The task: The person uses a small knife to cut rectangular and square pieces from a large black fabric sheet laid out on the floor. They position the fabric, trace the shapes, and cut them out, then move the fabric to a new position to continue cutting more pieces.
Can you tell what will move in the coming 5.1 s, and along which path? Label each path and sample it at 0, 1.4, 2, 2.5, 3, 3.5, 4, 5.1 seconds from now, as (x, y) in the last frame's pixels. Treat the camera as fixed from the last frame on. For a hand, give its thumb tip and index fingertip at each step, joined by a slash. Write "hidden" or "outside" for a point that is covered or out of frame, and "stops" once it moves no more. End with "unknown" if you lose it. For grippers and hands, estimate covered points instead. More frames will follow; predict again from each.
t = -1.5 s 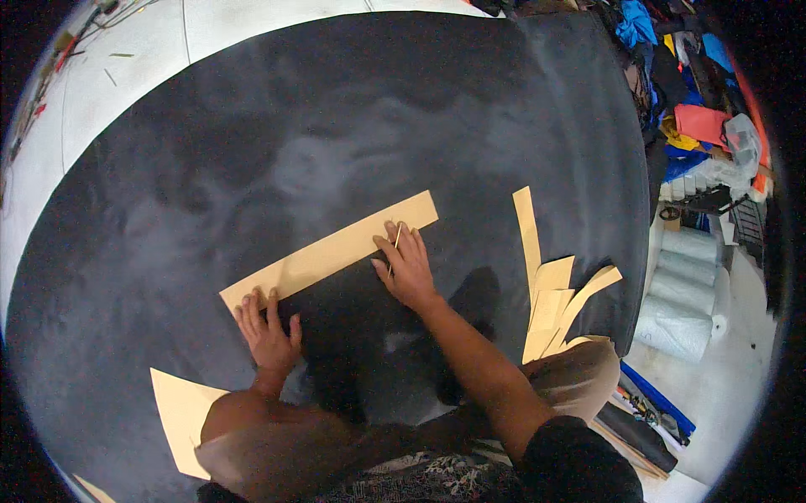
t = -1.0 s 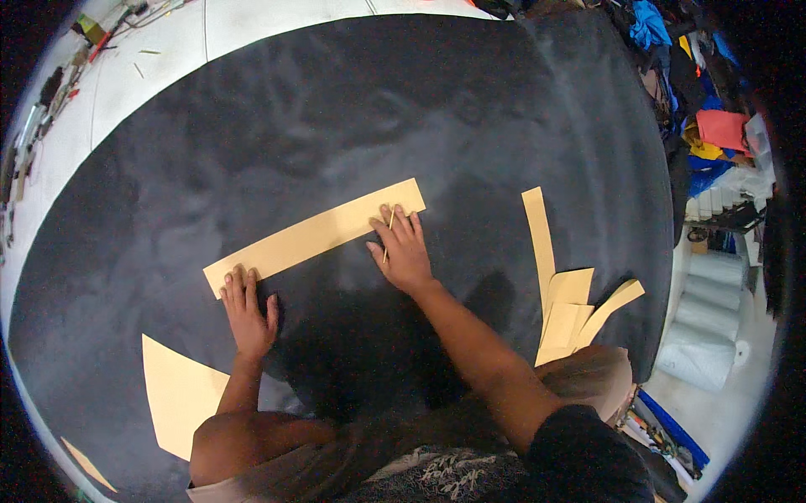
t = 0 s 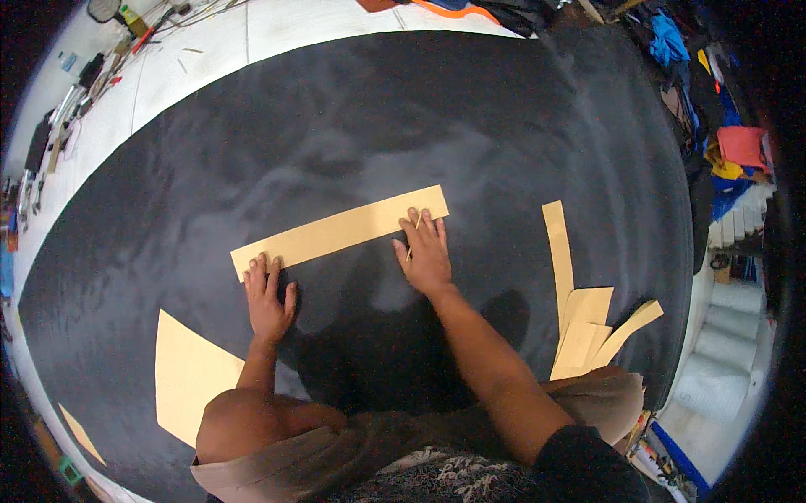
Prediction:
long tan paper strip template: (340, 230) (335, 231) (337, 230) (342, 230) (335, 232) (336, 234) (324, 238) (331, 237)
thin stick-like marking tool: (414, 231) (426, 235) (417, 230) (412, 230) (418, 234) (423, 238) (325, 206) (244, 249)
left hand: (289, 286)/(277, 258) (301, 275)/(285, 255) (291, 274)/(276, 258) (289, 265)/(270, 251) (293, 263)/(269, 247) (300, 260)/(277, 247) (303, 260)/(278, 247) (303, 266)/(267, 248)
right hand: (398, 243)/(406, 219) (410, 238)/(414, 215) (400, 241)/(406, 219) (394, 245)/(401, 221) (396, 243)/(404, 220) (409, 240)/(412, 218) (331, 224)/(326, 209) (240, 250)/(240, 247)

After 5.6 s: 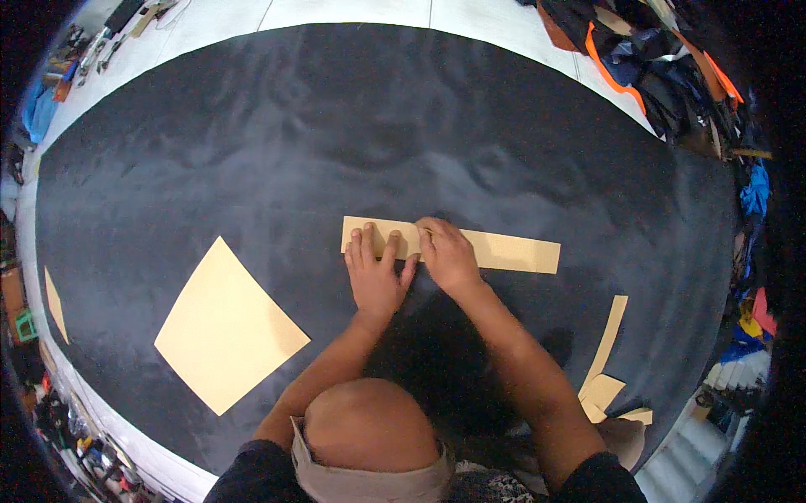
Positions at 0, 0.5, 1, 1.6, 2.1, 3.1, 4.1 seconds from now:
long tan paper strip template: (458, 245) (449, 245) (461, 244) (475, 246) (471, 247) stops
thin stick-like marking tool: (426, 225) (461, 235) (546, 251) (522, 275) (519, 277) (559, 259) (539, 241)
left hand: (412, 260)/(394, 233) (409, 256)/(391, 233) (407, 255)/(390, 231) (408, 248)/(390, 225) (497, 283)/(513, 258) (504, 296)/(518, 264) (508, 302)/(518, 264)
right hand: (420, 232)/(421, 224) (456, 232)/(456, 226) (531, 265)/(532, 253) (511, 281)/(518, 267) (506, 284)/(515, 267) (558, 262)/(548, 251) (542, 242)/(536, 238)

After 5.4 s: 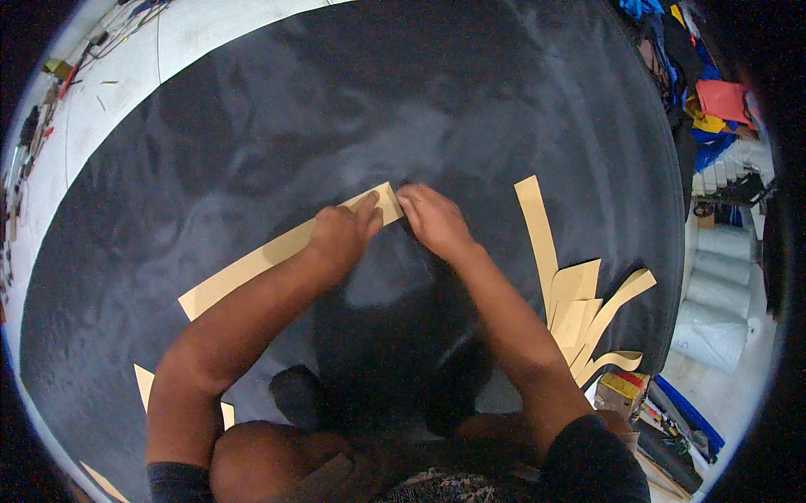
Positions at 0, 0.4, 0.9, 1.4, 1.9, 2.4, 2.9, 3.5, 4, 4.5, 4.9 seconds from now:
long tan paper strip template: (290, 245) (289, 246) (249, 349) (238, 386) (244, 386) stops
large tan rectangular paper template: (146, 387) (146, 387) (146, 387) (177, 456) (150, 341) (193, 261) (225, 194) (235, 185) (206, 196) stops
thin stick-like marking tool: (405, 191) (414, 210) (443, 230) (280, 331) (289, 291) (330, 215) (412, 137) (414, 136) (418, 134) (422, 132) (423, 130)
left hand: (355, 233)/(374, 212) (355, 232)/(377, 209) (292, 311)/(292, 293) (192, 381)/(173, 380) (226, 255)/(206, 234) (219, 279)/(199, 257) (228, 244)/(207, 223) (224, 240)/(204, 218) (226, 244)/(202, 223) (237, 241)/(212, 222) (241, 241)/(214, 222)
right hand: (404, 201)/(403, 195) (414, 214)/(413, 205) (435, 247)/(430, 235) (289, 358)/(277, 343) (302, 321)/(291, 306) (334, 236)/(323, 219) (385, 166)/(404, 139) (381, 169)/(403, 139) (386, 167)/(401, 139) (397, 159)/(416, 130) (399, 157)/(417, 127)

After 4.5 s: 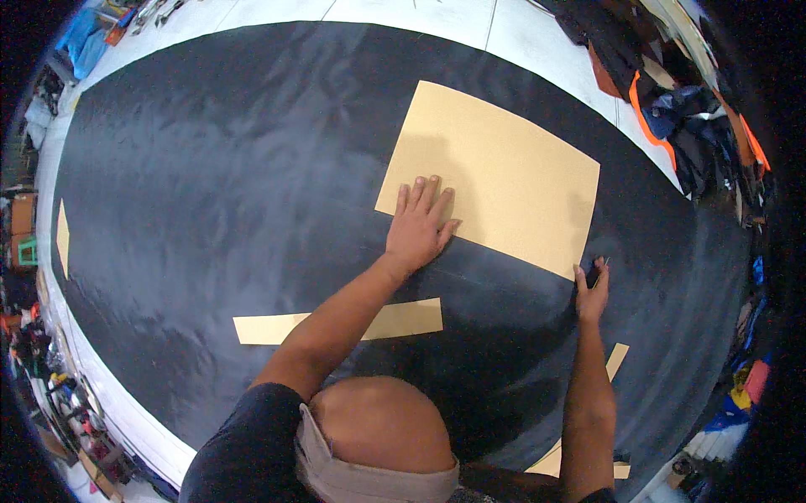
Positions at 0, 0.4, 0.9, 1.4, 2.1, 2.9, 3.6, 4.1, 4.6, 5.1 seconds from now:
large tan rectangular paper template: (494, 179) (492, 176) (490, 175) (570, 170) (531, 178) (531, 194) (519, 190) (495, 180) stops
thin stick-like marking tool: (603, 265) (605, 264) (598, 250) (596, 265) (593, 286) (600, 269) (598, 276) (609, 274) stops
left hand: (455, 221)/(449, 189) (458, 224)/(450, 190) (453, 225)/(447, 190) (414, 215)/(412, 194) (422, 207)/(422, 181) (436, 224)/(436, 194) (442, 228)/(440, 197) (454, 232)/(445, 199) (462, 234)/(450, 200) (461, 237)/(450, 201)
right hand: (578, 268)/(599, 259) (580, 268)/(601, 259) (572, 266)/(591, 250) (521, 246)/(543, 236) (580, 279)/(592, 276) (572, 262)/(600, 257) (573, 269)/(601, 260) (582, 271)/(606, 264) stops

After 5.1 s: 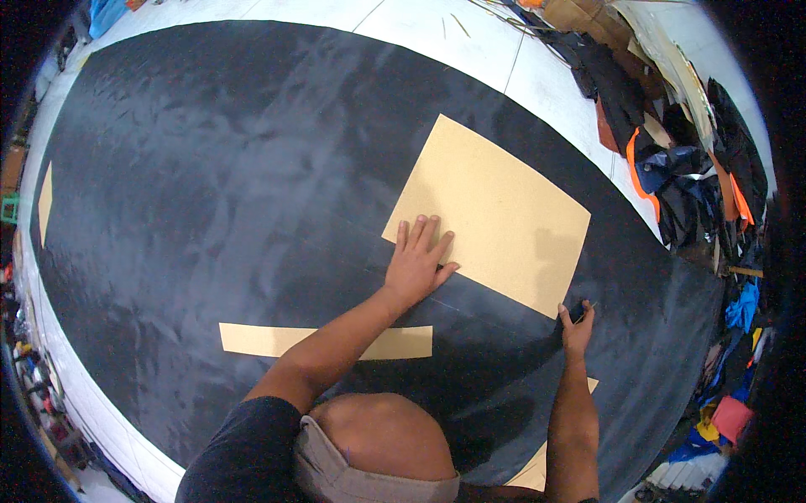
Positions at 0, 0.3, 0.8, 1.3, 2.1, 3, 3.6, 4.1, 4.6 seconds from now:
thin stick-like marking tool: (584, 313) (581, 316) (575, 309) (575, 307) (579, 310) (579, 312) (588, 289) (456, 120) (454, 121)
left hand: (456, 266)/(449, 233) (454, 263)/(448, 230) (438, 256)/(438, 227) (435, 254)/(434, 225) (450, 260)/(445, 229) (448, 212)/(452, 171) (445, 194)/(452, 144) stops
right hand: (561, 307)/(585, 300) (560, 310)/(583, 303) (550, 303)/(576, 301) (549, 302)/(576, 297) (556, 303)/(581, 298) (555, 308)/(580, 302) (576, 277)/(589, 273) (455, 115)/(454, 116) (458, 120)/(457, 122)

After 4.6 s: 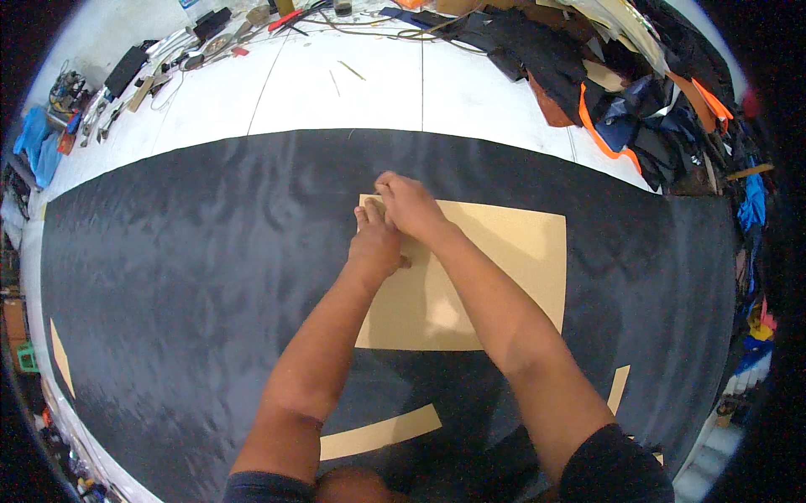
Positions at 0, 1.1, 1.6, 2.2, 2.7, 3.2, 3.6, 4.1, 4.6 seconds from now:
long tan paper strip template: (343, 444) (343, 444) (343, 444) (343, 444) (343, 444) (343, 444) (343, 444) (343, 444) (362, 457)
large tan rectangular paper template: (465, 274) (459, 276) (456, 275) (462, 274) (464, 274) (460, 272) (455, 270) (455, 269) (412, 269)
thin stick-like marking tool: (382, 186) (542, 208) (563, 213) (566, 215) (569, 237) (567, 301) (559, 339) (558, 352) (447, 400)
left hand: (407, 265)/(388, 206) (390, 266)/(398, 205) (389, 266)/(397, 205) (390, 266)/(399, 204) (387, 264)/(398, 203) (382, 260)/(394, 199) (379, 257)/(392, 196) (379, 254)/(390, 194) (361, 312)/(348, 283)
right hand: (385, 185)/(386, 184) (550, 206)/(550, 207) (569, 209)/(567, 210) (568, 213)/(569, 213) (570, 236)/(569, 235) (568, 301)/(567, 297) (562, 339)/(559, 335) (559, 348)/(558, 344) (425, 418)/(429, 413)

